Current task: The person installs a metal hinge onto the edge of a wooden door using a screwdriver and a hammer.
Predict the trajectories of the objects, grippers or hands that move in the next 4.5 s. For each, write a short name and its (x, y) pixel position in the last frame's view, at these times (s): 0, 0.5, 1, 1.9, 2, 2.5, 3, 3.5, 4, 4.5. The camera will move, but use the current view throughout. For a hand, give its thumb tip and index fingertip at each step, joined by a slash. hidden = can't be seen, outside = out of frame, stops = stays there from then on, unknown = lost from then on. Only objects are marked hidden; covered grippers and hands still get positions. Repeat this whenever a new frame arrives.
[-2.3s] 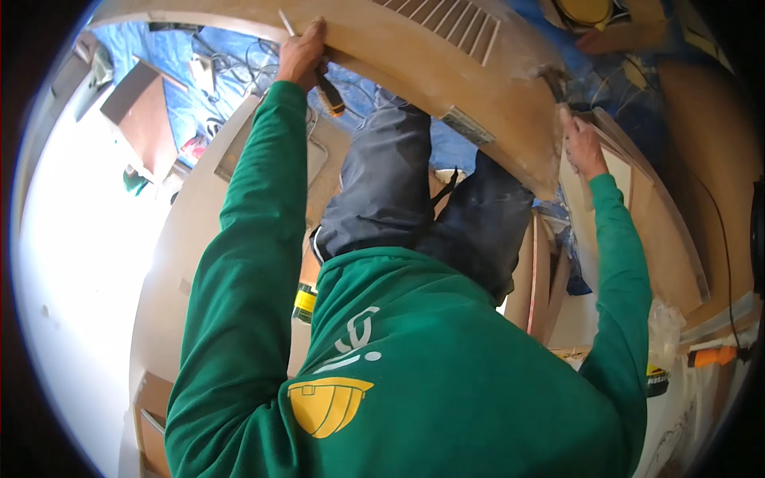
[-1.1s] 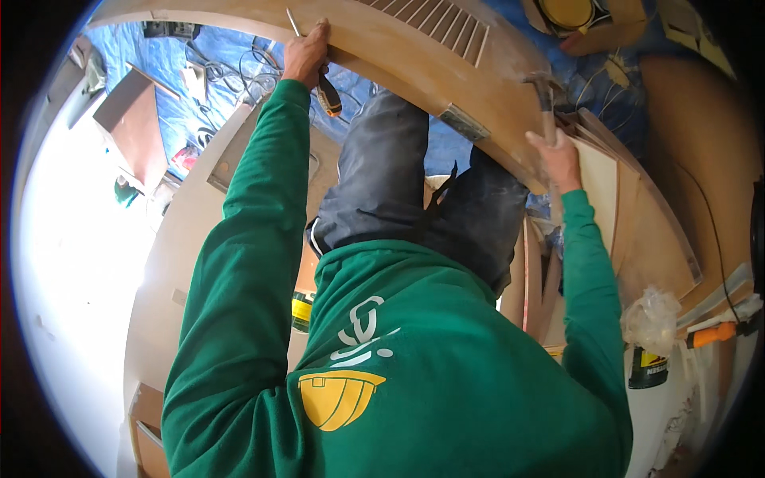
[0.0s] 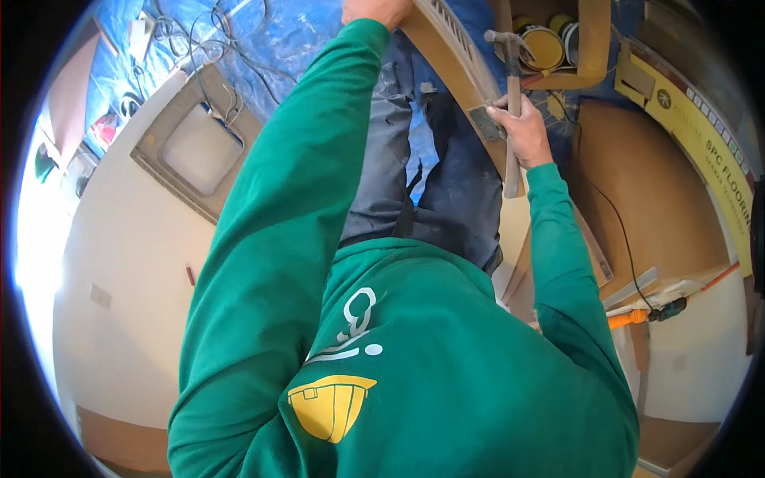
wooden door with louvre vent: (440, 42) (414, 23) (400, 13) (387, 14) stops
orange and black screwdriver: hidden (359, 21) (292, 24) (562, 150) (579, 155) (519, 105) (508, 105) (511, 126) (510, 120) (515, 130)
claw hammer with wooden handle: (514, 98) (532, 168) (499, 173) (489, 179) (490, 178) (490, 177) (519, 180) (559, 179) (565, 157) (552, 162)
left hand: outside outside (366, 9)/(332, 16) (589, 134)/(570, 145) (602, 149)/(577, 148) (525, 127)/(512, 110) (518, 122)/(514, 121) (527, 140)/(522, 142) (523, 133)/(520, 135) (521, 142)/(527, 144)
right hand: (494, 112)/(500, 109) (515, 162)/(524, 161) (487, 173)/(496, 174) (477, 177)/(486, 178) (478, 178)/(487, 177) (477, 178)/(487, 174) (507, 179)/(511, 183) (552, 180)/(559, 172) (566, 164)/(580, 151) (559, 169)/(565, 154)

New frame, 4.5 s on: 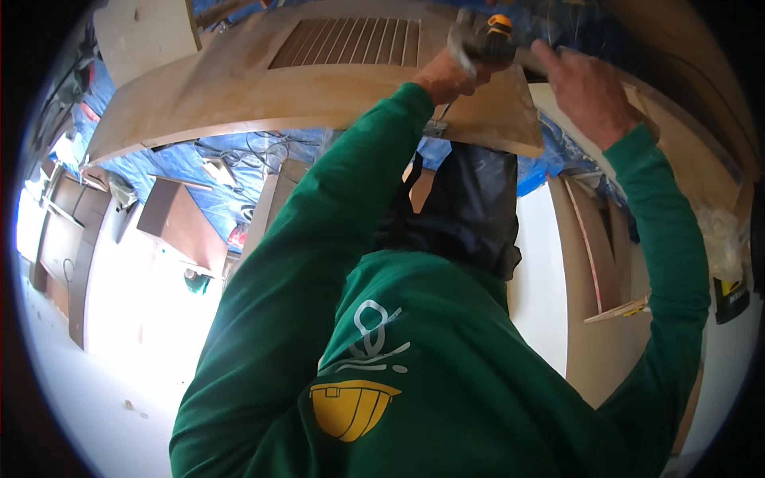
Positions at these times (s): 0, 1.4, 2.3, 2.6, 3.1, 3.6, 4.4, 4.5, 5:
orange and black screwdriver: (476, 62) (430, 43) (489, 198) (482, 187) (483, 182) (494, 172) (497, 168) (500, 168) (491, 172)
claw hammer with wooden handle: (544, 62) (583, 88) (548, 192) (521, 208) (518, 223) (499, 229) (515, 221) (516, 222) (500, 228)
left hand: (493, 69)/(507, 63) (463, 30)/(441, 41) (500, 212)/(509, 203) (493, 202)/(501, 195) (504, 201)/(501, 189) (513, 185)/(506, 176) (513, 181)/(511, 170) (516, 183)/(515, 173) (506, 186)/(509, 178)
right hand: (560, 62)/(549, 38) (562, 82)/(565, 79) (536, 185)/(534, 187) (511, 200)/(510, 197) (507, 217)/(500, 219) (488, 230)/(490, 223) (509, 217)/(505, 212) (509, 218)/(504, 214) (493, 229)/(491, 227)

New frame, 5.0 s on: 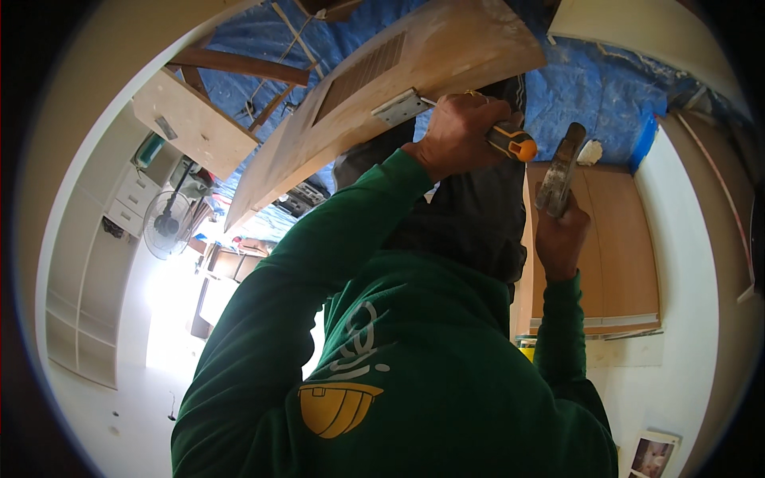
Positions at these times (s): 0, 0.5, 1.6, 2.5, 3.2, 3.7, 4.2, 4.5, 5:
wooden door with louvre vent: (354, 100) (354, 100) (338, 105) (347, 94) (350, 108) (350, 108) (350, 116) (349, 116) (343, 122)
orange and black screwdriver: (480, 127) (458, 192) hidden hidden hidden hidden hidden hidden hidden
claw hammer with wooden handle: (557, 191) (542, 204) (375, 62) (366, 37) (406, 12) outside (454, 2) outside outside
left hand: (514, 133)/(507, 122) (464, 201)/(486, 186) (271, 124)/(268, 131) (264, 123)/(263, 131) (270, 134)/(269, 143) (271, 138)/(269, 144) stops
right hand: (545, 194)/(546, 193) (528, 205)/(534, 208) (380, 85)/(384, 54) (377, 62)/(387, 39) (413, 34)/(430, 11) (431, 5)/outside (445, 1)/outside outside outside

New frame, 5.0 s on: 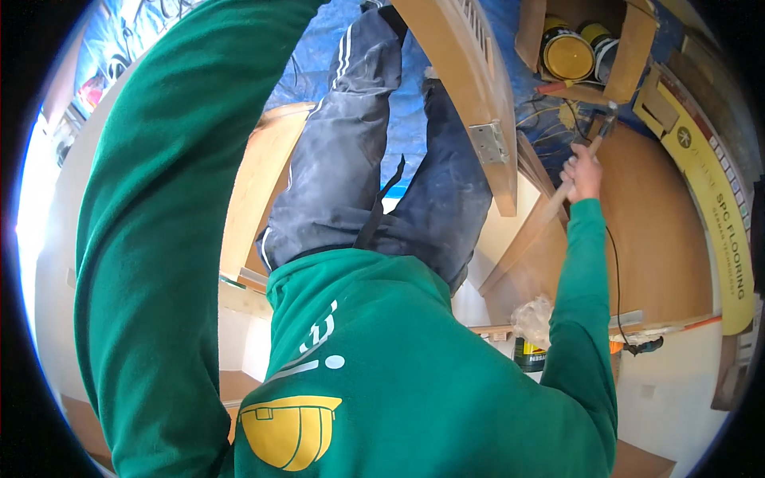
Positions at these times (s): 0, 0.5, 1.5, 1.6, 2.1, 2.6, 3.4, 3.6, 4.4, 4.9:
wooden door with louvre vent: (460, 57) (464, 58) outside outside outside outside outside stops
orange and black screwdriver: hidden hidden outside outside outside outside (535, 108) (533, 110) (534, 125) (537, 123)
claw hammer with wooden handle: (586, 155) (568, 145) (541, 125) (539, 130) (544, 175) (491, 162) (488, 167) (489, 166) (599, 182) (616, 186)
left hand: outside outside outside outside outside outside (559, 122)/(541, 114) (557, 128)/(536, 120) (557, 149)/(530, 140) (560, 146)/(532, 136)
right hand: (566, 148)/(565, 153) (547, 143)/(548, 136) (517, 133)/(531, 125) (517, 134)/(532, 126) (526, 164)/(526, 161) (482, 162)/(487, 166) (479, 166)/(483, 170) (479, 166)/(485, 169) (601, 186)/(611, 175) (600, 189)/(614, 173)

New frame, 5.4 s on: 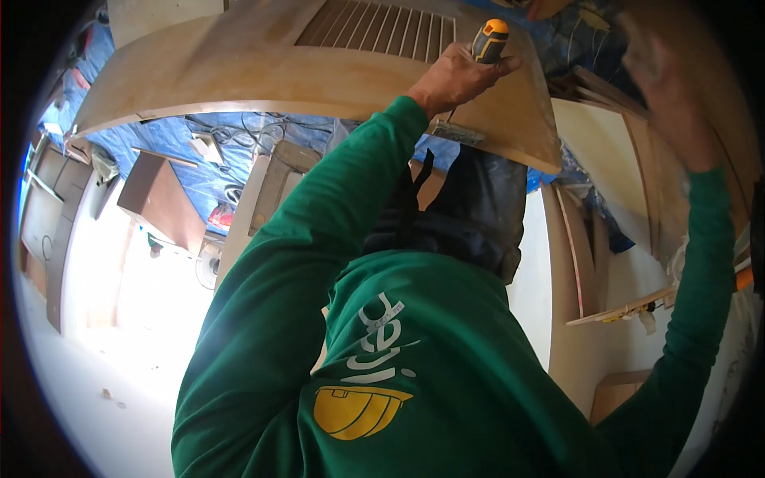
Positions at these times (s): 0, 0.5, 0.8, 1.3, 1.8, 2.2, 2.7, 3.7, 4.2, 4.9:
wooden door with louvre vent: (319, 60) (319, 60) (319, 60) (319, 60) (319, 60) (319, 60) (319, 60) (319, 60) (319, 60) (335, 56)
orange and black screwdriver: (478, 66) (472, 65) (484, 67) (483, 70) (489, 62) (481, 64) (487, 67) (487, 64) (503, 72) (492, 74)
claw hammer with wooden handle: (643, 50) (654, 55) (594, 74) (614, 58) (715, 112) (693, 91) (601, 54) (529, 68) (544, 60) (530, 85)
left hand: (521, 69)/(491, 81) (519, 71)/(488, 81) (521, 72)/(491, 85) (520, 75)/(490, 85) (533, 70)/(513, 67) (519, 74)/(517, 66) (531, 71)/(510, 73) (517, 71)/(519, 71) (520, 88)/(522, 78) (348, 56)/(334, 60)
right hand: (641, 62)/(639, 31) (644, 58)/(638, 32) (625, 88)/(625, 51) (606, 70)/(610, 50) unknown

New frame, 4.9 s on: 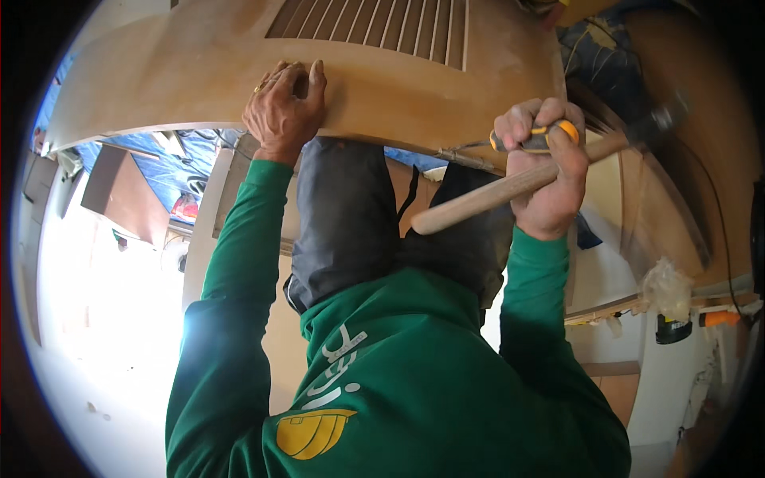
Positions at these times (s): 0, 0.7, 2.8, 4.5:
wooden door with louvre vent: (305, 60) (307, 68) (175, 61) outside
claw hammer with wooden handle: (562, 165) (544, 161) hidden hidden
left hand: (321, 68)/(304, 70) (320, 73)/(304, 69) (322, 53)/(309, 55) (133, 17)/(124, 32)
right hand: (565, 134)/(542, 115) (572, 152)/(553, 139) outside unknown

